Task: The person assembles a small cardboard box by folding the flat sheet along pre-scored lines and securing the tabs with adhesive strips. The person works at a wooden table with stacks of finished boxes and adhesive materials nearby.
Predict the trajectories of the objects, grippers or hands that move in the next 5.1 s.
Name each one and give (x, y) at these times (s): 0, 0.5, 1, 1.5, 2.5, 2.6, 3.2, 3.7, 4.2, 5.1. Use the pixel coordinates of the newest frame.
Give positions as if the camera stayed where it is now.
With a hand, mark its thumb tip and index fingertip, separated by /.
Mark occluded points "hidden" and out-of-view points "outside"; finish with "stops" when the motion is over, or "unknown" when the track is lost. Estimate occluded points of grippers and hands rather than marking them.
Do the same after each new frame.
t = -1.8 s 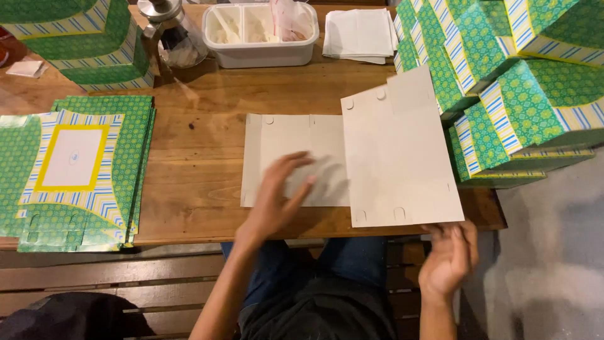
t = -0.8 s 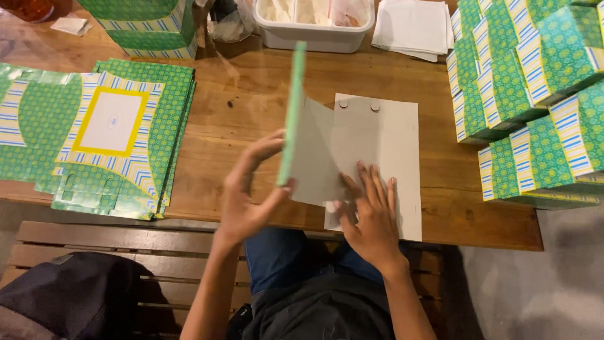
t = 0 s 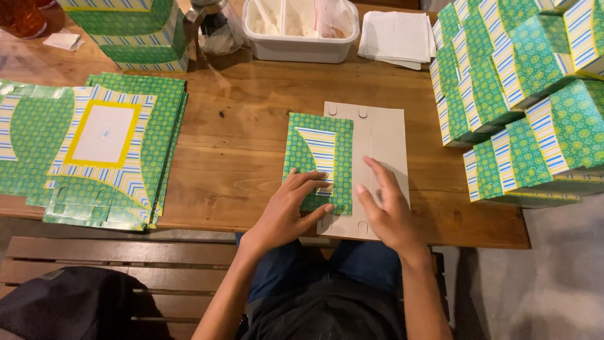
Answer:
left hand: (330, 209)/(330, 187) (327, 209)/(326, 191) (324, 211)/(299, 174) (327, 192)/(295, 153) (333, 183)/(298, 150) (336, 202)/(301, 163) (331, 195)/(297, 161) (326, 146)/(294, 120) (321, 185)/(292, 149) (325, 179)/(297, 150)
right hand: (357, 186)/(363, 154) (305, 153)/(293, 133) (304, 156)/(293, 134) (306, 156)/(295, 132) stops

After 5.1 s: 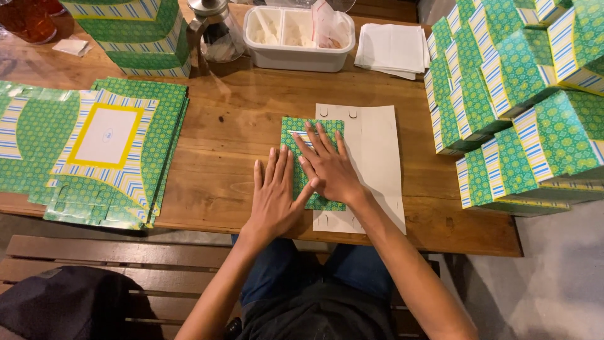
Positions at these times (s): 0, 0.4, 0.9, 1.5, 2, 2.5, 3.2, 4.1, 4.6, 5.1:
green patterned cardboard box blank: (342, 166) (343, 167) (343, 168) (346, 170) (351, 169) (295, 158) (355, 95) (322, 181) (319, 178) (309, 173)
left hand: (318, 183)/(291, 154) (319, 154)/(292, 130) (326, 219)/(308, 163) (313, 218)/(311, 189) (306, 200)/(311, 195) (222, 136)/(224, 130) (342, 154)/(355, 143) (371, 220)/(375, 181) (364, 218)/(371, 180) (371, 193)/(360, 176)
right hand: (300, 160)/(293, 135) (305, 157)/(301, 130) (361, 125)/(355, 112) (416, 121)/(401, 113) (431, 180)/(422, 172) (424, 180)/(413, 174) (423, 180)/(412, 176) (424, 177)/(415, 167) (424, 177)/(414, 167) (407, 182)/(400, 165)

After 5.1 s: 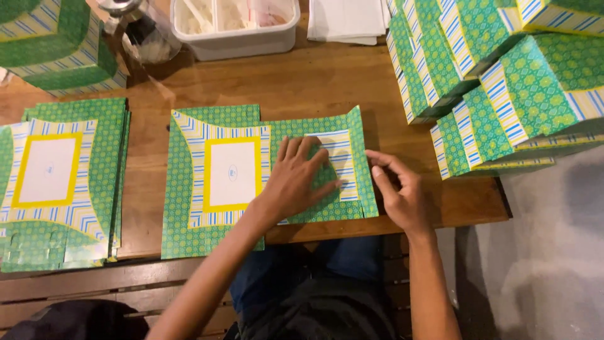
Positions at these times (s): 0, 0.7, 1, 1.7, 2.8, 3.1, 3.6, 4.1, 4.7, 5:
left hand: (339, 183)/(326, 166) (346, 183)/(339, 148) (351, 192)/(336, 149) (348, 192)/(341, 147) (345, 196)/(340, 148) (347, 195)/(340, 148) (342, 188)/(340, 149) stops
right hand: (372, 168)/(362, 151) (351, 182)/(344, 164) (356, 189)/(347, 167) (355, 219)/(352, 183) (338, 183)/(342, 148) (345, 209)/(346, 171) (350, 231)/(351, 190) (343, 175)/(344, 144) (339, 179)/(341, 147) (345, 216)/(345, 178)

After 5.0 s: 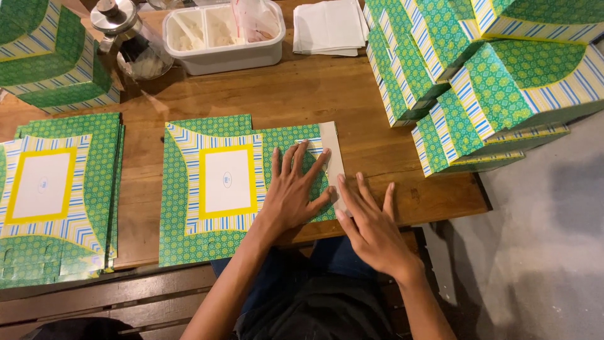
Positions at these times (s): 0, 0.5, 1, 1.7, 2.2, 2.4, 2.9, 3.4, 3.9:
green patterned cardboard box blank: (257, 182) (256, 182) (257, 183) (257, 182) (264, 180) (287, 173) (254, 183) stops
left hand: (333, 189)/(330, 152) (333, 189)/(328, 150) (332, 189)/(330, 152) (326, 189)/(321, 149) (335, 200)/(343, 174) (306, 193)/(302, 162) (280, 181)/(281, 147) (289, 181)/(289, 154) (290, 182)/(289, 155)
right hand: (336, 212)/(334, 177) (339, 224)/(341, 185) (331, 181)/(333, 151) (332, 162)/(334, 137) (353, 161)/(357, 151) (376, 146)/(376, 135) (297, 162)/(285, 155) (288, 209)/(289, 178) (294, 182)/(297, 151)

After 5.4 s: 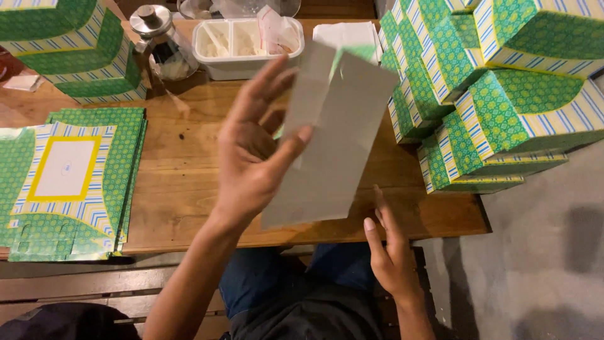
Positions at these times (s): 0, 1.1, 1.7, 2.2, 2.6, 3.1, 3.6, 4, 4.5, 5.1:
green patterned cardboard box blank: (326, 137) (283, 163) (277, 156) (279, 156) (276, 157) (273, 158) (273, 157) (274, 158) (279, 160) (280, 161)
left hand: (310, 130)/(278, 60) (220, 174)/(192, 126) (313, 206)/(312, 174) (342, 160)/(347, 154) (320, 169)/(326, 157) (316, 159)/(324, 146) (324, 170)/(330, 165) (325, 172)/(335, 168) (327, 174)/(338, 170) (328, 177)/(339, 169)
right hand: (369, 222)/(375, 188) (355, 219)/(358, 191) (345, 189)/(380, 147) (335, 199)/(350, 161) (346, 207)/(342, 191) (345, 211)/(343, 188) (347, 184)/(339, 181) (344, 183)/(338, 184) (349, 179)/(343, 185) (350, 178)/(344, 184)

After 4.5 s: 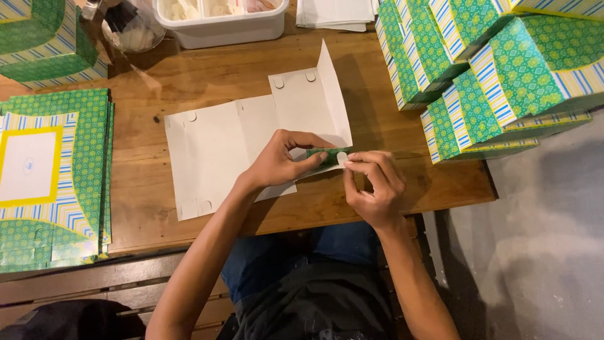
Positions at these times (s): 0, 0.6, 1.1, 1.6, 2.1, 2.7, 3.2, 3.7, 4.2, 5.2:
left hand: (327, 155)/(339, 150) (327, 158)/(340, 149) (326, 160)/(338, 151) (326, 161)/(339, 150) (327, 163)/(340, 152) (324, 159)/(334, 151) (325, 161)/(333, 152) (322, 162)/(331, 155) (322, 164)/(331, 161) (333, 161)/(332, 168)
right hand: (351, 159)/(345, 166) (353, 158)/(347, 166) (351, 158)/(346, 166) (351, 159)/(345, 165) (352, 158)/(345, 161) (345, 160)/(339, 163) (345, 159)/(338, 163) (343, 163)/(340, 161) (345, 160)/(344, 158) (334, 173)/(337, 170)

